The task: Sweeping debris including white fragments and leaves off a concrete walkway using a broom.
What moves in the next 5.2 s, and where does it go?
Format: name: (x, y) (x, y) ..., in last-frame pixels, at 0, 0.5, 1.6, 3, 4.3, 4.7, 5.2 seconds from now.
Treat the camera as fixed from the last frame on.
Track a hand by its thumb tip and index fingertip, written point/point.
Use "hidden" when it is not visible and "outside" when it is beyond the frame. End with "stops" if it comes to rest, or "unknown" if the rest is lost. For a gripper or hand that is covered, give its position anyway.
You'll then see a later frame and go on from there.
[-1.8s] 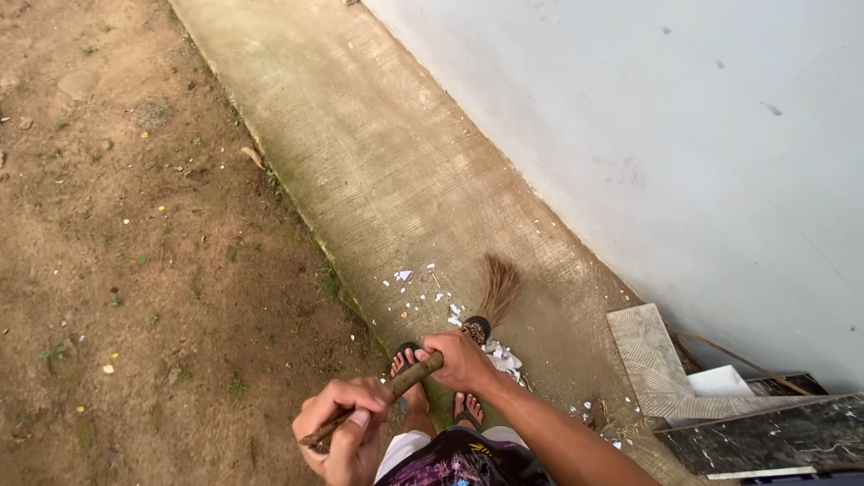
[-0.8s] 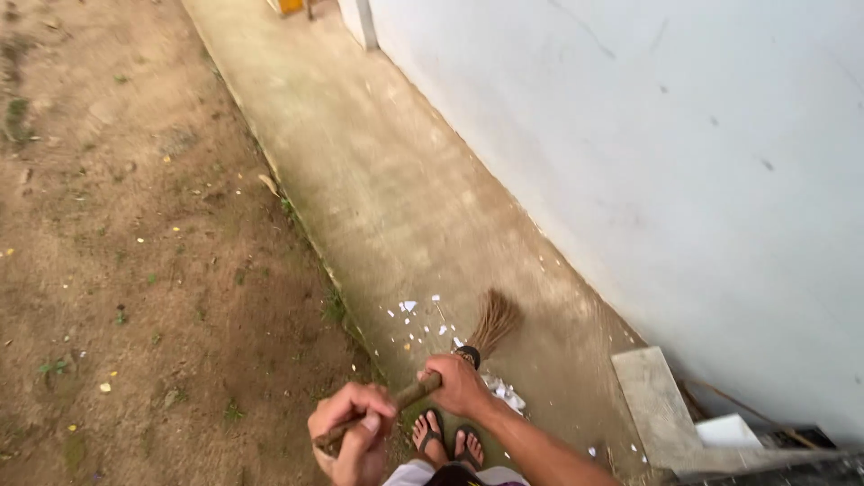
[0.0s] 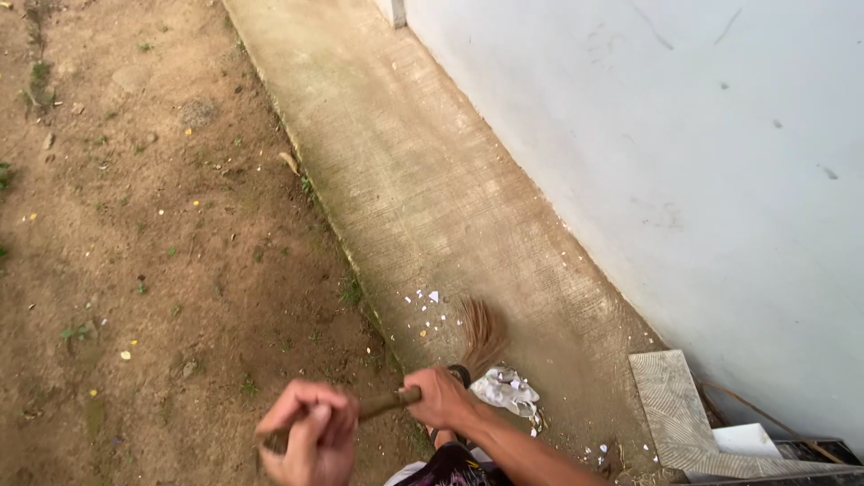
stick broom with wooden handle: (412, 394) (388, 329) (381, 363) (383, 364) (410, 437) (406, 423) (417, 470)
white paper scraps: (427, 308) (463, 317) (467, 341) (464, 347) (498, 414) (498, 417) (527, 421)
left hand: (318, 411)/(329, 407) (318, 412)/(333, 401) (310, 391)/(327, 387) (341, 440)/(354, 427) outside outside outside
right hand: (412, 393)/(417, 398) (377, 324)/(393, 333) (373, 363)/(390, 370) (366, 366)/(390, 367) (386, 422)/(415, 425) (380, 413)/(406, 412) (390, 447)/(418, 455)

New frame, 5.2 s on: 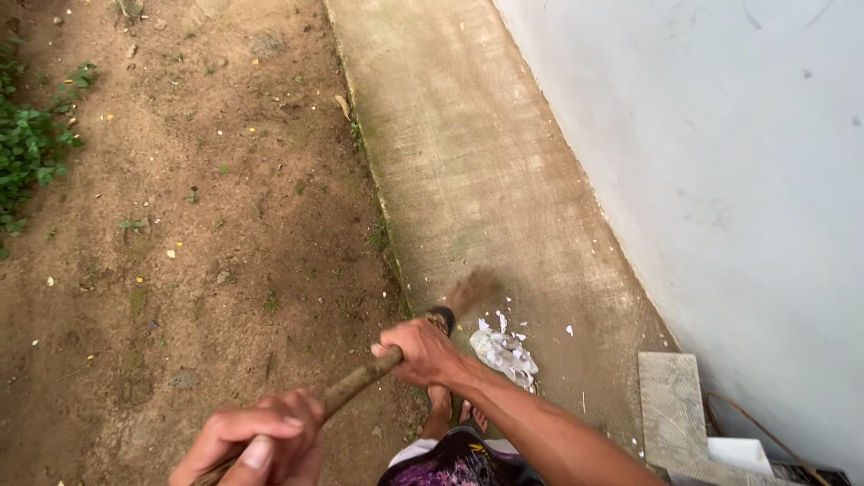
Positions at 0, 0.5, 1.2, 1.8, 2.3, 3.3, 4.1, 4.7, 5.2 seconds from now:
stick broom with wooden handle: (391, 358) (417, 374) (381, 362) (395, 355) (433, 389) (403, 365) (391, 358) (398, 323) (379, 326)
white paper scraps: (504, 323) (516, 321) (517, 326) (517, 326) (582, 388) (551, 370) stops
left hand: (265, 438)/(286, 426) (329, 368)/(350, 370) (284, 405)/(303, 401) (249, 431)/(276, 422) (318, 392)/(339, 390) (272, 423)/(289, 409) (255, 403)/(272, 391) (333, 372)/(346, 362) (285, 413)/(297, 403)
right hand: (372, 349)/(398, 362) (415, 371)/(420, 380) (373, 356)/(387, 367) (392, 348)/(401, 359) (431, 387)/(438, 396) (395, 363)/(409, 371) (391, 360)/(399, 368) (387, 324)/(404, 331) (366, 325)/(392, 331)

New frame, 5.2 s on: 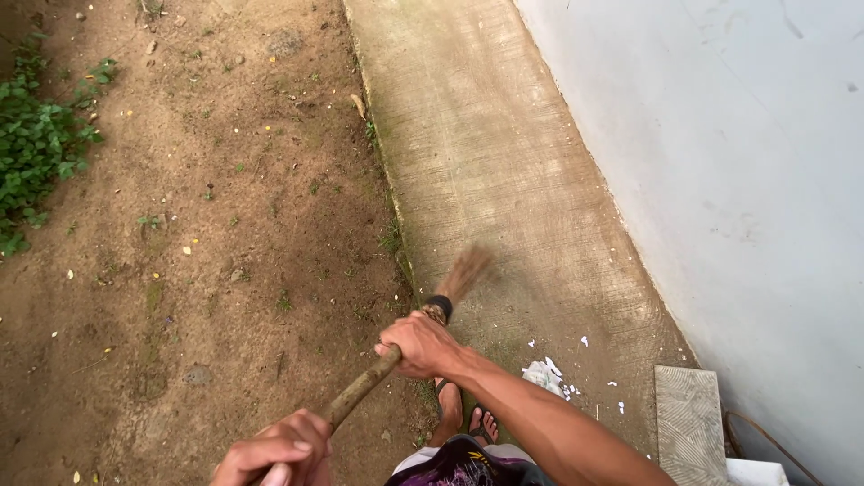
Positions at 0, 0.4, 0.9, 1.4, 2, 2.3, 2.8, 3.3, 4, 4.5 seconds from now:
stick broom with wooden handle: (390, 356) (398, 352) (397, 292) (412, 314) (406, 263) (411, 286) (366, 200) (404, 179) (419, 123) (467, 44)
left hand: (291, 459)/(303, 449) (326, 397)/(340, 391) (290, 367)/(303, 354) (295, 297)/(312, 294) (326, 289)/(339, 284) (304, 276)/(317, 270) (310, 243)/(318, 235) (279, 116)/(293, 106) (342, 66)/(351, 60) outside
right hand: (377, 349)/(403, 357) (395, 355)/(405, 360) (390, 291)/(407, 302) (423, 330)/(424, 335) (401, 268)/(416, 277) (416, 305)/(423, 309) (358, 215)/(377, 220) (410, 214)/(416, 218) (420, 161)/(422, 161) (462, 85)/(468, 84)

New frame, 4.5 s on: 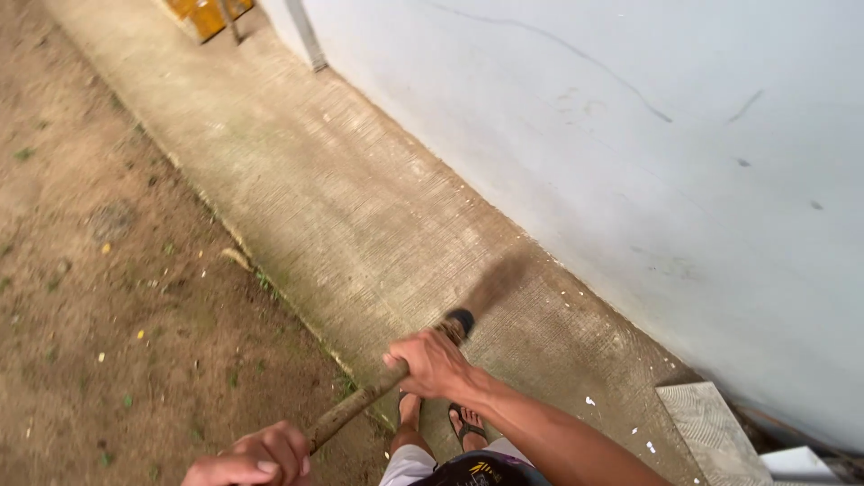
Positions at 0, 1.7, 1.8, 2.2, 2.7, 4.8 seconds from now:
stick broom with wooden handle: (400, 371) (470, 339) (494, 325) (582, 427) (695, 386) (490, 406)
right hand: (402, 366)/(411, 371) (464, 322)/(476, 344) (485, 307)/(499, 330) (552, 411)/(557, 425) (633, 358)/(640, 378) (495, 394)/(513, 427)

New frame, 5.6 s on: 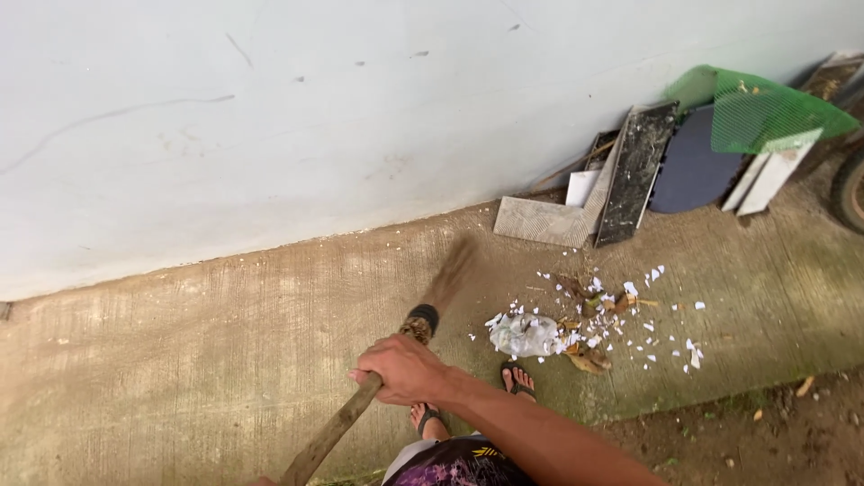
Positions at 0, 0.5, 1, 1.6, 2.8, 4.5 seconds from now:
stick broom with wooden handle: (373, 383) (497, 381) (494, 352) (539, 375) (500, 407) (457, 432)
left hand: outside (419, 470)/(427, 463) (481, 468)/(483, 456) outside/(475, 478) outside outside
right hand: (359, 380)/(380, 382) (484, 378)/(496, 381) (472, 352)/(487, 355) (516, 371)/(535, 373) (485, 409)/(500, 410) (441, 426)/(455, 423)

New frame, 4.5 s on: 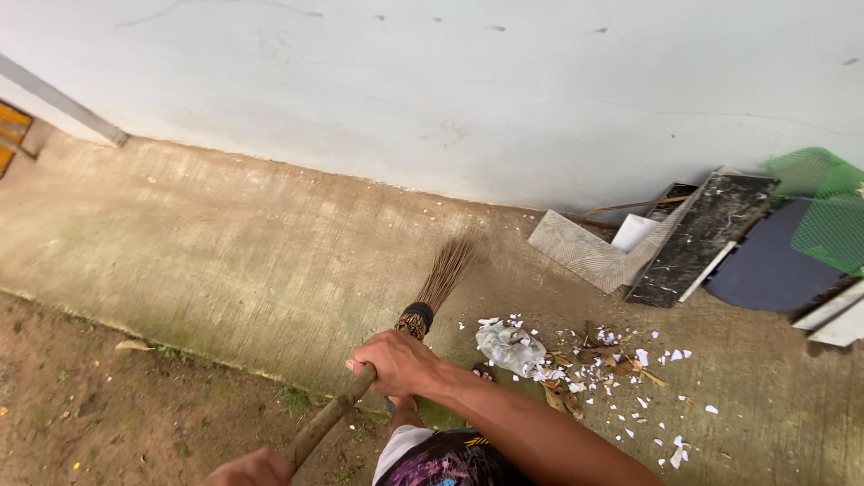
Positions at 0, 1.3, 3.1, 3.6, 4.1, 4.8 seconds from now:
stick broom with wooden handle: (367, 375) (370, 394) (408, 445) outside outside outside
crumpled white plastic bag: (510, 347) (510, 347) (510, 347) (533, 371) (532, 408) (532, 408)
white paper scraps: (607, 374) (607, 374) (607, 374) (621, 406) outside outside
left hand: outside (230, 459)/(234, 451) outside outside outside outside
right hand: (366, 373)/(378, 374) (383, 398)/(378, 403) (404, 433)/(416, 440) (471, 467)/(499, 473) (453, 484)/outside (421, 479)/(449, 476)

